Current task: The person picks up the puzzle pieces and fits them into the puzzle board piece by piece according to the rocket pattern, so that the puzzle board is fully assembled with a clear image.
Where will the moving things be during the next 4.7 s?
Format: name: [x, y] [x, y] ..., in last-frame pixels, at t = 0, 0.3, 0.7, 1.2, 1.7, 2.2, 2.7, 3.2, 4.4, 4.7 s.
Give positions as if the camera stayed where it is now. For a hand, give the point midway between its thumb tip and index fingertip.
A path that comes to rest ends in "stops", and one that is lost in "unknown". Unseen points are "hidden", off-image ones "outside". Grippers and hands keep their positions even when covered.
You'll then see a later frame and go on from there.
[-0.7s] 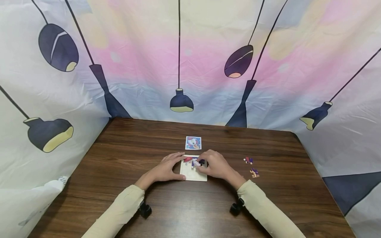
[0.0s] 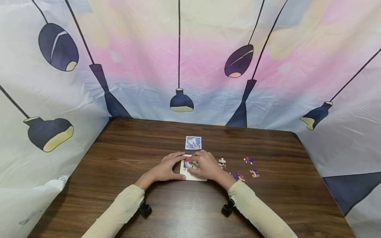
right hand: [183, 168] [182, 167] [183, 168] [183, 167] [182, 167] [196, 161] [215, 160] [220, 163] stops

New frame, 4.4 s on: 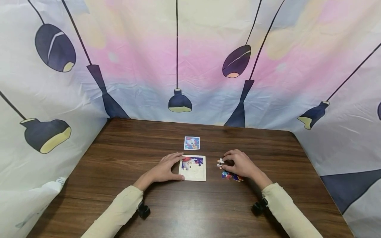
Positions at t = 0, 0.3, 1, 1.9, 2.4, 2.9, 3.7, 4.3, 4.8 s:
mostly white puzzle piece: [220, 163] [222, 162] [212, 156] [195, 164] [193, 166] stops
right hand: [217, 165] [219, 163] [209, 158] [192, 166] [189, 168] [189, 168] [187, 169] [188, 168] [206, 160]

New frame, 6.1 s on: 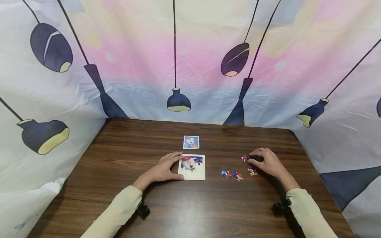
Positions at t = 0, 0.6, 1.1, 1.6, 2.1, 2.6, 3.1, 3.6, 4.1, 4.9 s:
red and purple puzzle piece with white tab: [246, 158] [247, 157] [247, 157] [245, 155] [231, 155] [217, 156] [205, 160] [200, 164] stops
right hand: [245, 158] [246, 158] [246, 159] [243, 157] [229, 157] [216, 158] [203, 163] [197, 166] [195, 167] [191, 168]

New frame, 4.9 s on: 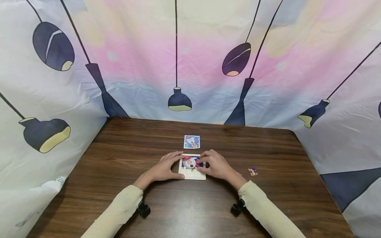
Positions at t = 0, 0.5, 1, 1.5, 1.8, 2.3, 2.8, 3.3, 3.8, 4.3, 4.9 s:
light blue and red puzzle piece: [226, 174] [226, 174] [226, 174] [226, 174] [225, 173] [224, 172] [222, 171] [220, 169] [221, 169] [221, 168] [221, 164]
right hand: [192, 167] [193, 167] [208, 159] [222, 166] [222, 173] [220, 173] [220, 175] [218, 173] [216, 170] [218, 170] [217, 166]

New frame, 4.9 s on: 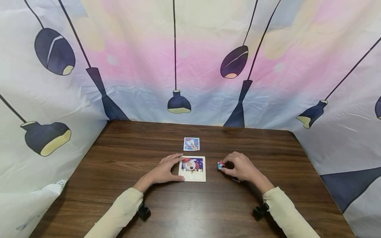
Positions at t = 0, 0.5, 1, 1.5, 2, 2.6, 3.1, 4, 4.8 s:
light blue and red puzzle piece: [221, 165] [210, 164] [198, 168] [189, 170] [186, 172] [185, 174] stops
right hand: [217, 168] [207, 166] [193, 169] [185, 172] [182, 174] [181, 173] [181, 174] [206, 164] [235, 173]

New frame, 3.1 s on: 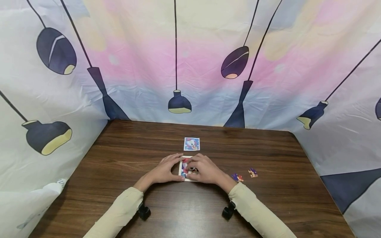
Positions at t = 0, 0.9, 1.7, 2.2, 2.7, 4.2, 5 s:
dark blue and orange puzzle piece: [238, 178] hidden [237, 178] [237, 177] [237, 177] [231, 171] [207, 171]
right hand: [181, 174] [206, 164] [235, 173] [235, 178] [234, 179] [228, 173] [204, 173]

